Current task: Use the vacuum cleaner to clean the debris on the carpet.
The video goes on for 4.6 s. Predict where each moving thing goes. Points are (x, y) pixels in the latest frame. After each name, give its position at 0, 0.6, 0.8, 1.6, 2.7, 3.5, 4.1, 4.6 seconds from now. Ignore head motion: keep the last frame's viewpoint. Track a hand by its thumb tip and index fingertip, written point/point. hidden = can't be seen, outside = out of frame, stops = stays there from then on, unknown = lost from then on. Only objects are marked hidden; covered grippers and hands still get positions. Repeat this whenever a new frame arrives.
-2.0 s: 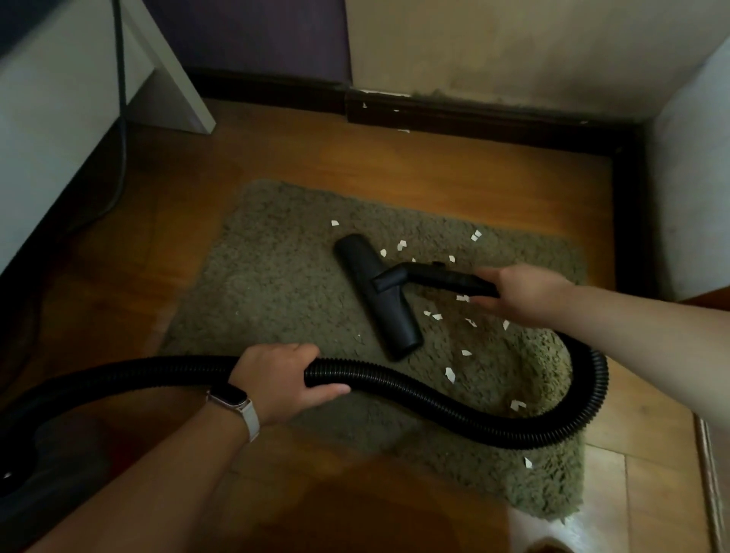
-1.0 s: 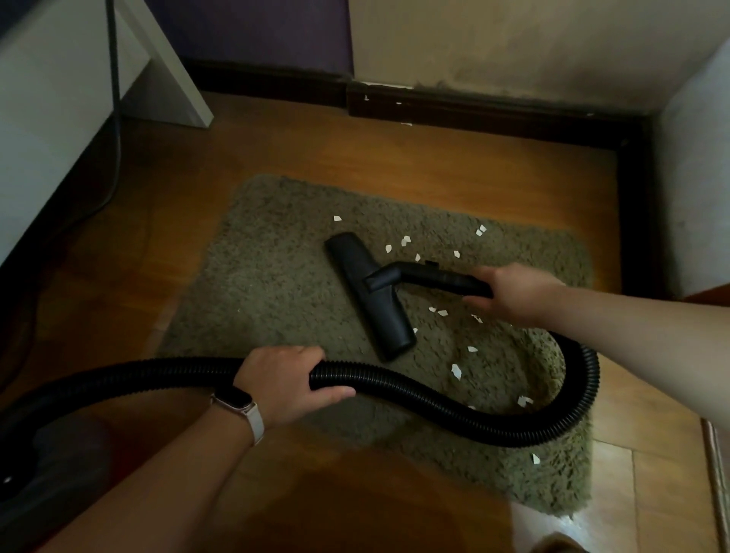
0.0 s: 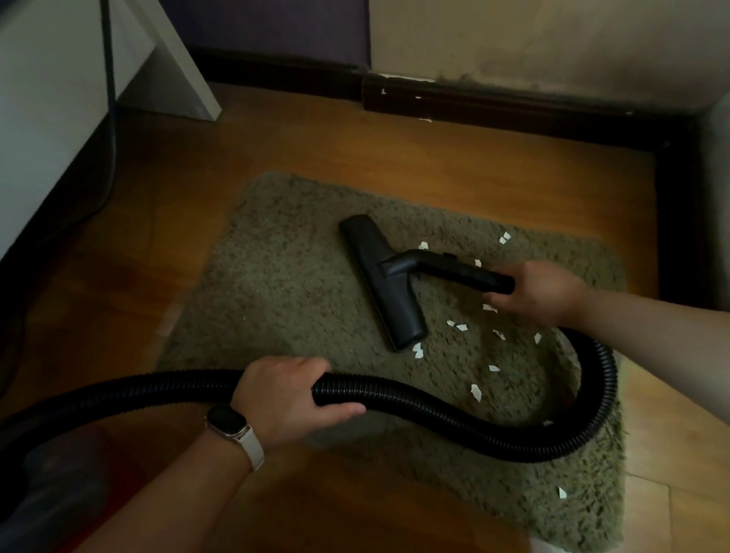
black vacuum hose with floor nozzle: (392, 268) (339, 229) (368, 219) (365, 266) (393, 292) (515, 236) (486, 245) (530, 249)
left hand: (361, 394)/(323, 387) (339, 398)/(304, 390) (337, 396)/(304, 390) (360, 398)/(319, 386) (406, 426)/(366, 381) (408, 385)/(366, 368) (418, 388)/(374, 368) (421, 384)/(376, 367)
right hand: (486, 296)/(489, 287) (421, 245)/(434, 241) (450, 240)/(454, 233) (455, 273)/(455, 266) (488, 305)/(485, 292) (606, 283)/(609, 277) (571, 285)/(573, 273) (620, 292)/(621, 282)

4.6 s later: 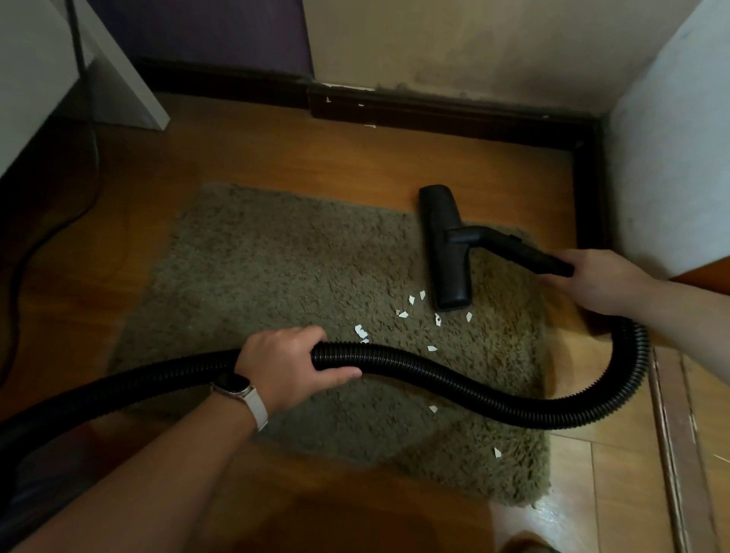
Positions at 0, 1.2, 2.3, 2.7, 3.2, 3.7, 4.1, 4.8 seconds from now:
black vacuum hose with floor nozzle: (455, 237) (379, 318) (390, 314) (459, 305) (449, 300) (444, 319) (506, 288) (465, 311)
left hand: (357, 363)/(321, 354) (358, 415)/(325, 385) (353, 411)/(324, 383) (363, 401)/(336, 375) (399, 425)/(381, 391) (410, 421)/(378, 389) (418, 414)/(384, 385) (419, 430)/(385, 394)
right hand: (538, 272)/(540, 265) (478, 321)/(468, 306) (488, 327)/(483, 314) (557, 349)/(560, 341) (544, 340)/(549, 328) (545, 345)/(543, 323) (599, 335)/(605, 331) (565, 345)/(563, 327)

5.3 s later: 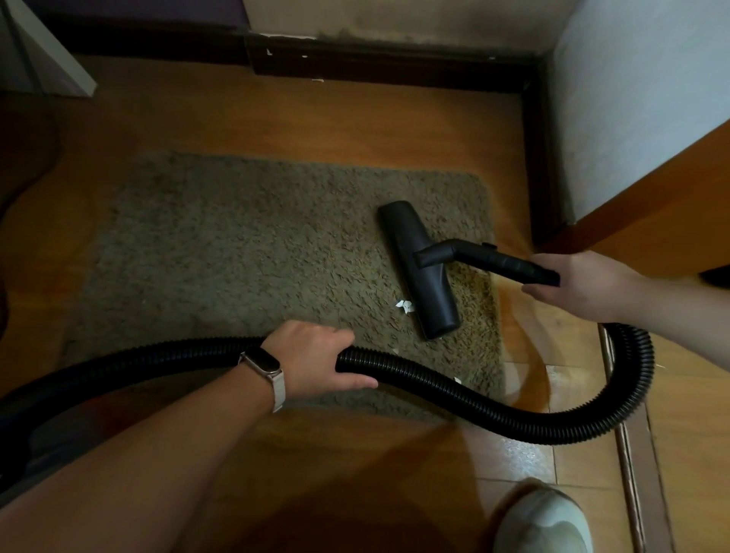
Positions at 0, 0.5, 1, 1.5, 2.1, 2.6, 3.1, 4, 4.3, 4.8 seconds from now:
black vacuum hose with floor nozzle: (428, 258) (385, 305) (434, 298) (377, 329) (428, 327) (496, 323) (453, 334) (464, 329) (446, 335) (445, 356)
left hand: (375, 379)/(345, 352) (374, 397)/(348, 361) (373, 394)/(352, 357) (377, 403)/(350, 370) (371, 414)/(350, 376) (384, 411)/(366, 376) (392, 410)/(367, 378) (388, 426)/(363, 389) stops
right hand: (524, 286)/(524, 269) (485, 308)/(479, 287) (542, 321)/(538, 305) (480, 323)/(468, 301) (541, 345)/(530, 325) (616, 364)/(604, 343) (569, 355)/(561, 329) (579, 351)/(566, 334) (567, 349)/(545, 323) (562, 361)/(544, 345)

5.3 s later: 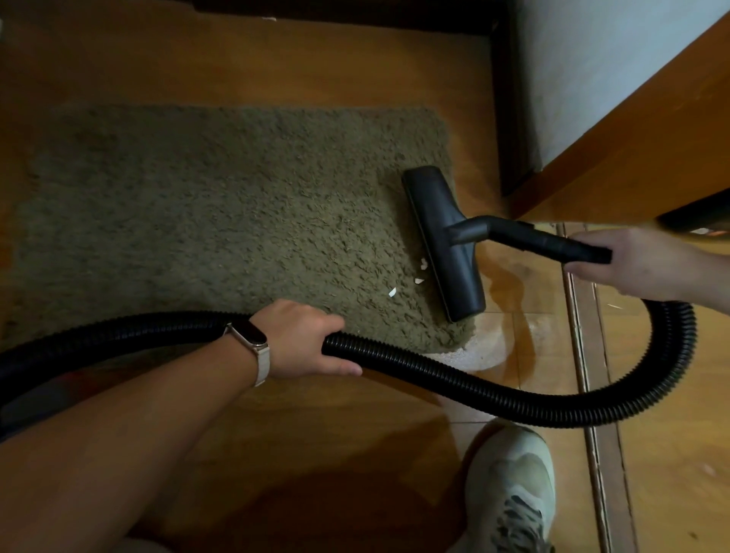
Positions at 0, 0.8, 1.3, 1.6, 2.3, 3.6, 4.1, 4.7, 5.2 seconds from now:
black vacuum hose with floor nozzle: (455, 235) (380, 299) (435, 263) (456, 247) (404, 263) (406, 260) (362, 279) (348, 286) (421, 228)
left hand: (359, 369)/(337, 339) (360, 372)/(333, 342) (359, 365)/(336, 337) (358, 363)/(336, 335) (358, 359)/(347, 322) (346, 364)/(327, 337) (344, 366)/(317, 348) (344, 372)/(316, 352) (348, 368)/(320, 350)
right hand: (567, 268)/(559, 253) (484, 287)/(476, 270) (543, 283)/(535, 276) (561, 278)/(554, 270) (513, 262)/(502, 240) (515, 269)/(506, 252) (469, 274)/(460, 258) (452, 286)/(445, 266) (531, 256)/(522, 239)

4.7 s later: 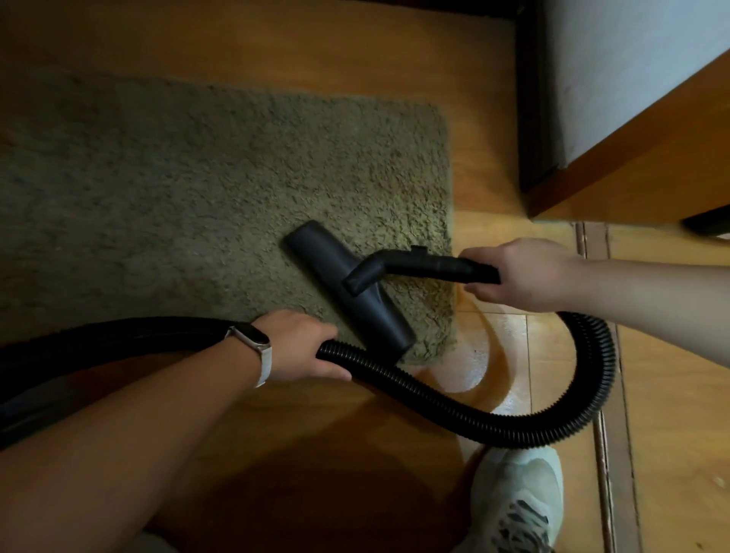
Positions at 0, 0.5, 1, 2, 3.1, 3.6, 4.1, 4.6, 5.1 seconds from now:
black vacuum hose with floor nozzle: (358, 283) (437, 225) (418, 218) (413, 225) (380, 247) (364, 249) (228, 293) (132, 347) (45, 432)
left hand: (351, 371)/(323, 350) (356, 367)/(327, 348) (360, 373)/(329, 350) (344, 371)/(316, 346) (345, 368)/(314, 343) (330, 379)/(302, 349) (189, 479)/(175, 431) (57, 530)/(61, 467) outside/(30, 497)
right hand: (467, 286)/(460, 265) (551, 258)/(542, 239) (532, 245)/(528, 230) (523, 253)/(519, 235) (489, 259)/(484, 244) (481, 265)/(470, 251) (358, 294)/(351, 281) (286, 340)/(283, 325) (195, 391)/(183, 362)

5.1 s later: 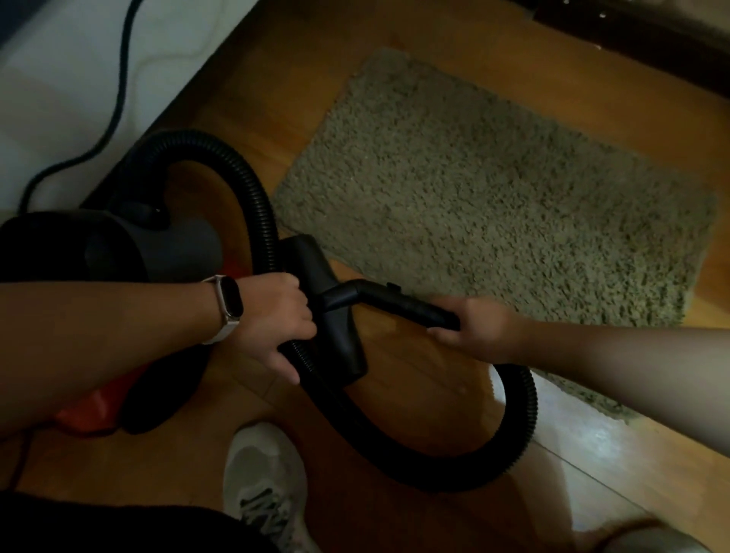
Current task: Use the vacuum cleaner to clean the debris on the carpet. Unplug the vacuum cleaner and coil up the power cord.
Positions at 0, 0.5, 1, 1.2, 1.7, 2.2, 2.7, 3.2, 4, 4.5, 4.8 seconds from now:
black vacuum hose with floor nozzle: (333, 300) (356, 297) (364, 289) (357, 303) (333, 338) (344, 328) (337, 328) stops
left hand: (305, 378)/(299, 338) (329, 353)/(330, 311) (302, 338)/(327, 309) (324, 322)/(341, 297) (322, 316)/(348, 285) (331, 312)/(360, 279) (303, 288)/(321, 238) outside (40, 390)/outside (48, 384)/(3, 311) outside
right hand: (428, 328)/(417, 301) (444, 345)/(445, 316) (437, 333)/(429, 295) (426, 336)/(413, 297) (425, 343)/(401, 311) (435, 329)/(427, 309) (403, 300)/(385, 259) (124, 258)/(121, 207) outside/(6, 310) outside/(1, 311) outside/(2, 287)

